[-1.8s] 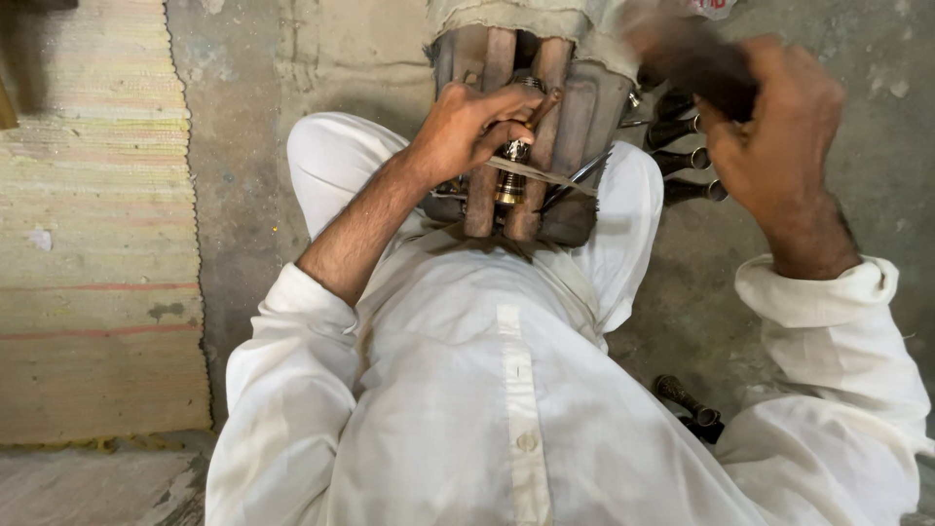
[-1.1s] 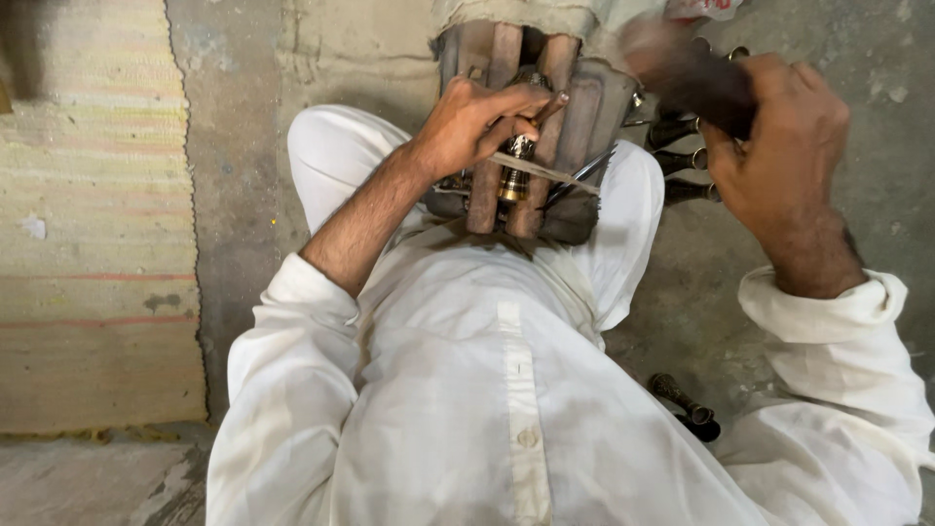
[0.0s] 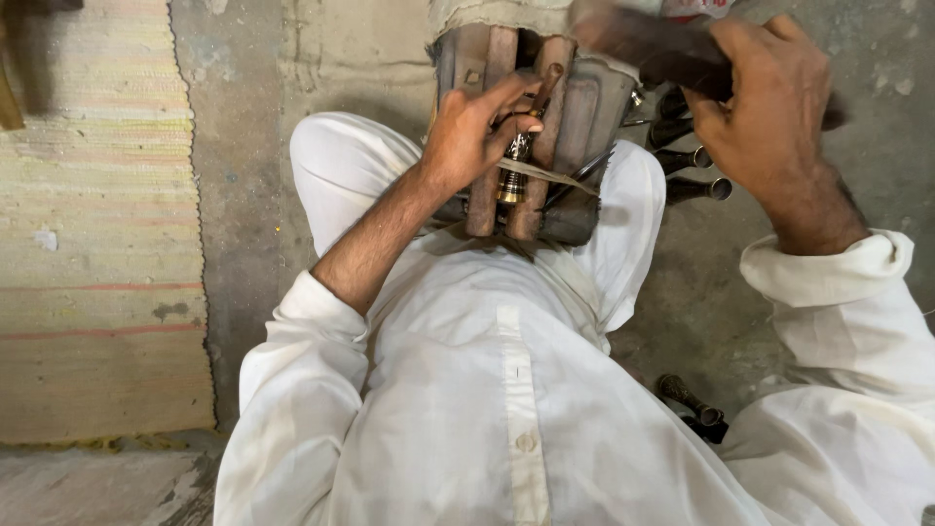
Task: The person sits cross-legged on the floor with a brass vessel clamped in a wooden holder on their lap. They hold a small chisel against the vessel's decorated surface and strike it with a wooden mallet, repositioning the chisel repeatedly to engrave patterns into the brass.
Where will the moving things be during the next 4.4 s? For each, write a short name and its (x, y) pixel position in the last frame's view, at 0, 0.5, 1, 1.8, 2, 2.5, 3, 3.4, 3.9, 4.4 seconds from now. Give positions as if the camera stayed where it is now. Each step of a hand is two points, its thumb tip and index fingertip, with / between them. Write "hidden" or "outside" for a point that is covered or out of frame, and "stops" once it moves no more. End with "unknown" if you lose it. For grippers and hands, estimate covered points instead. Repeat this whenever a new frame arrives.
dark wooden mallet: (704, 61) (714, 49) (721, 74) (722, 48) (717, 82) (712, 70) (723, 45) (710, 66) (721, 42) (723, 65)
right hand: (703, 86)/(709, 62) (710, 84)/(720, 59) (705, 87)/(716, 61) (718, 84)/(732, 60) (704, 105)/(710, 74) (705, 77)/(712, 54) (706, 80)/(720, 55) (694, 83)/(713, 53) (700, 76)/(714, 32) (711, 82)/(711, 51)

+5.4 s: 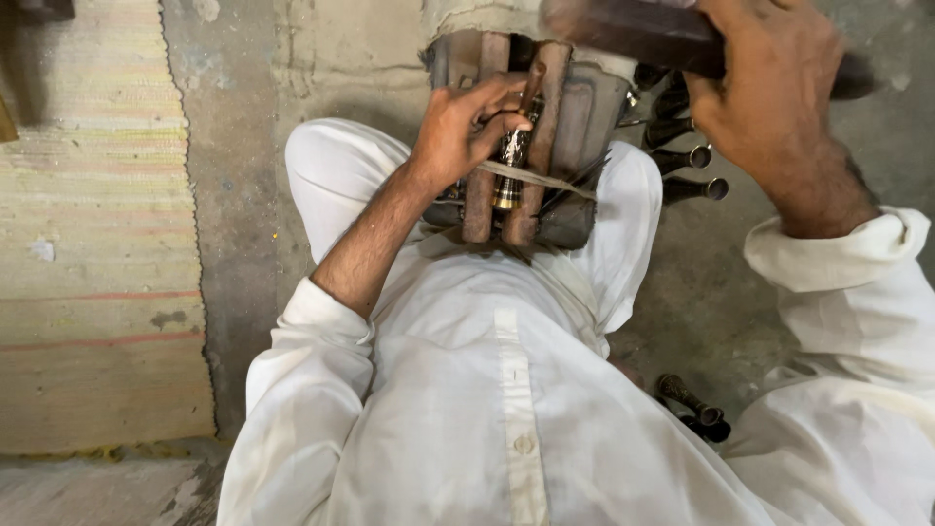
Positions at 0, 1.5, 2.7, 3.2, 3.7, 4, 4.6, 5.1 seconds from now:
dark wooden mallet: (704, 44) (724, 66) (710, 38) (613, 62) (626, 106) (634, 114) (676, 105) (674, 100)
small chisel: (530, 88) (530, 100) (515, 89) (488, 82) (522, 108) (537, 112) stops
left hand: (524, 121)/(529, 74) (503, 115)/(529, 79) (513, 109)/(517, 69) (498, 114)/(491, 78) (520, 140)/(519, 99) (525, 142)/(532, 104) stops
right hand: (708, 70)/(704, 43) (721, 80)/(714, 59) (696, 66)/(681, 15) (577, 98)/(589, 76) (601, 143)/(602, 114) (615, 143)/(637, 117) (667, 118)/(681, 96) (662, 104)/(685, 86)

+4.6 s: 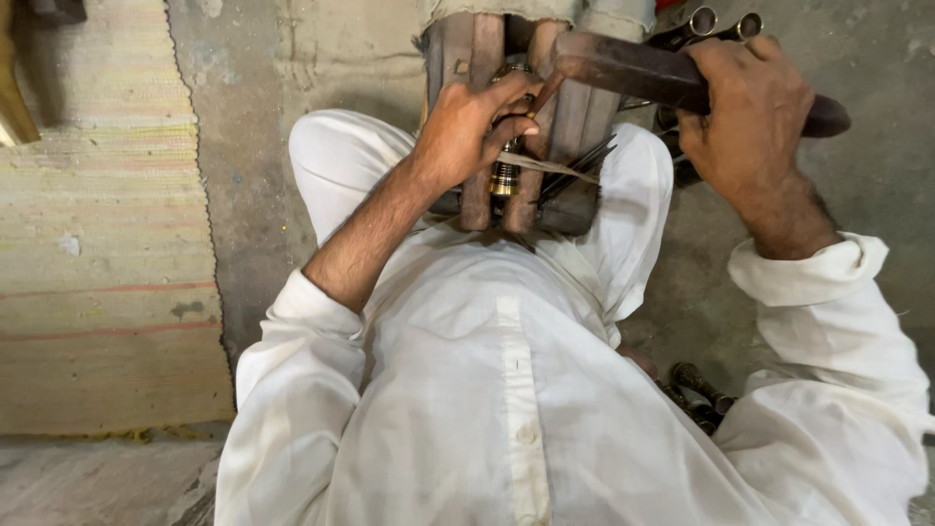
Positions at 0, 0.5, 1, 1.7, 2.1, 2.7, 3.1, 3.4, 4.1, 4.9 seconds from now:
dark wooden mallet: (694, 83) (691, 78) (728, 46) (655, 72) (651, 77) (705, 66) (696, 55) (694, 53) (684, 73) (704, 69)
left hand: (537, 125)/(540, 85) (538, 125)/(541, 83) (538, 129)/(544, 84) (531, 117)/(534, 73) (538, 119)/(537, 77) (537, 118)/(535, 75) (536, 117)/(532, 78) (537, 116)/(537, 74) (535, 112)/(540, 69) (543, 112)/(546, 67)
right hand: (685, 98)/(700, 73) (679, 83)/(703, 63) (690, 92)/(702, 62) (632, 122)/(649, 92) (639, 98)/(661, 78) (703, 77)/(708, 50) (685, 77)/(704, 51) (692, 73)/(707, 50) (678, 95)/(698, 73) (698, 76)/(714, 56)

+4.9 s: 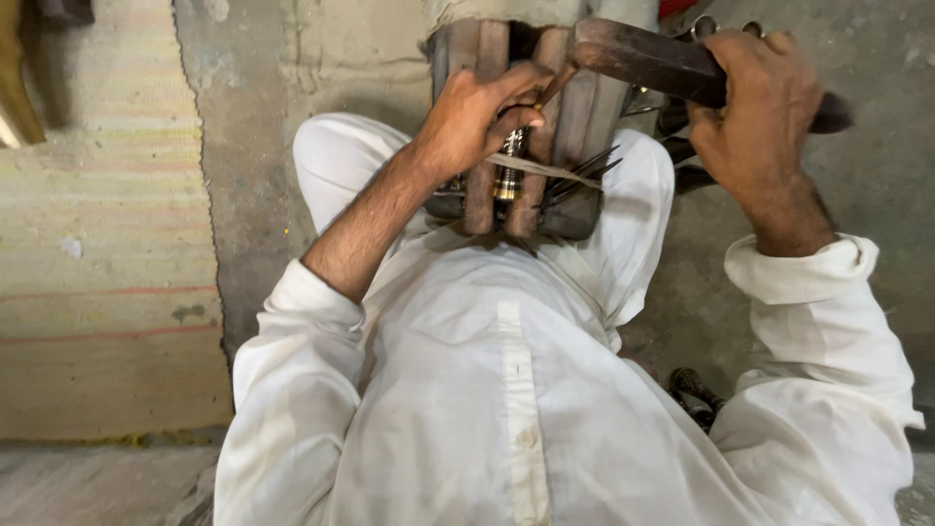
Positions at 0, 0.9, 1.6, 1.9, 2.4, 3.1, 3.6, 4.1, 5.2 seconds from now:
dark wooden mallet: (704, 76) (716, 80) (675, 111) (737, 76) (705, 92) (708, 115) (711, 106) (716, 110) (705, 89)
small chisel: (555, 85) (558, 81) (560, 85) (564, 91) (570, 93) (573, 101) (572, 101) (577, 90) (572, 87)
left hand: (545, 117)/(548, 73) (543, 117)/(553, 71) (544, 110)/(557, 70) (547, 118)/(561, 74) (549, 117)/(563, 77) (534, 114)/(569, 85) (530, 107)/(567, 86) (548, 113)/(573, 75) (549, 114)/(564, 73)
right hand: (698, 83)/(714, 63) (720, 95)/(726, 71) (661, 143)/(678, 116) (681, 110)/(706, 89) (704, 117)/(716, 91) (702, 123)/(718, 98) (713, 138)/(724, 112) (714, 124)/(739, 97) (712, 112)/(720, 85)

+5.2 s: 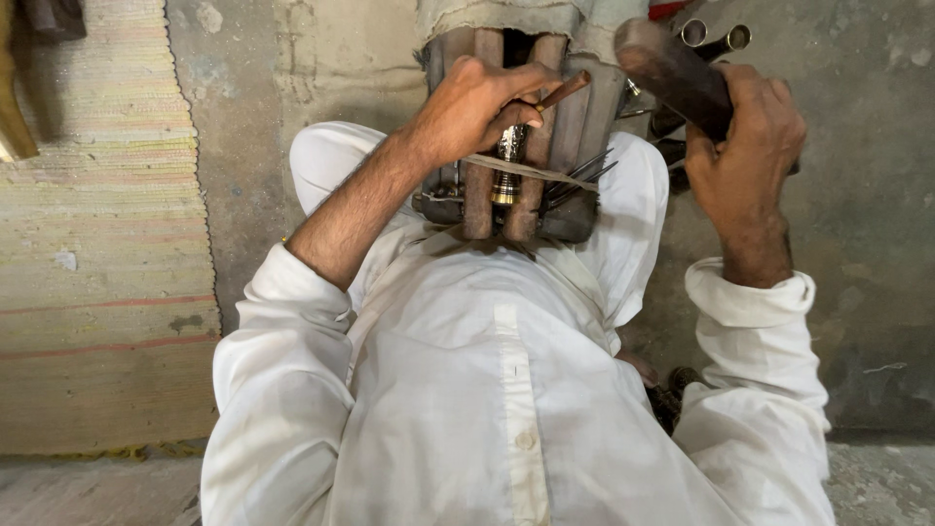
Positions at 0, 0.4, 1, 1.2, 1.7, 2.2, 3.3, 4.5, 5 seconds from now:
dark wooden mallet: (695, 91) (686, 107) (622, 119) (628, 108) (635, 93) (647, 84) (715, 58) (572, 73) (503, 69)
small chisel: (564, 91) (522, 73) (529, 104) (536, 107) (516, 79) (536, 106) (541, 102) (472, 78) (465, 88)
left hand: (542, 118)/(556, 77) (527, 99)/(527, 58) (530, 134)/(522, 92) (533, 136)/(528, 95) (519, 118)/(512, 75) (527, 137)/(524, 98) (528, 134)/(527, 94) (487, 114)/(472, 78) (478, 124)/(468, 88)
right hand: (703, 114)/(710, 87) (682, 131)/(693, 104) (603, 157)/(606, 127) (607, 146)/(626, 118) (625, 122)/(647, 104) (637, 105)/(662, 86) (679, 90)/(688, 69) (544, 112)/(568, 75) (490, 100)/(533, 70)

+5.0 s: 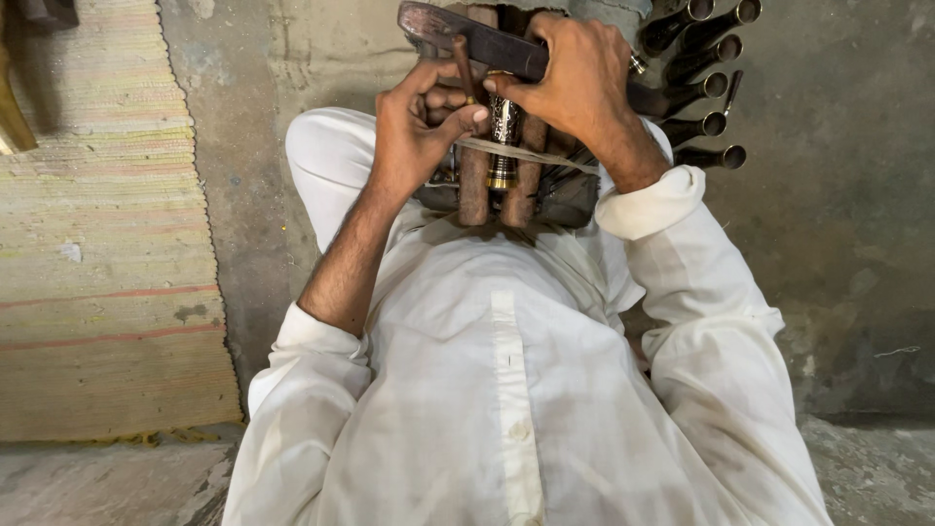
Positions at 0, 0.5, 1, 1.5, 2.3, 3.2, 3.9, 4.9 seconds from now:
dark wooden mallet: (504, 50) (633, 74) (670, 75) (704, 52) (727, 39) (705, 43) (708, 48) (709, 40)
small chisel: (465, 70) (542, 93) (541, 86) (545, 90) (534, 91) (534, 87) (540, 94) (538, 101)
left hand: (479, 108)/(468, 71) (528, 126)/(537, 83) (532, 124)/(533, 82) (531, 126)/(535, 84) (525, 127)/(526, 81) (526, 122)/(525, 75) (528, 125)/(534, 78) (518, 123)/(534, 83)
right hand: (491, 83)/(534, 50) (608, 102)/(608, 67) (677, 86)/(685, 58) (682, 81)/(695, 66) (679, 78)/(698, 44) (694, 55)/(700, 30) (716, 64)/(712, 31) (730, 76)/(721, 48)

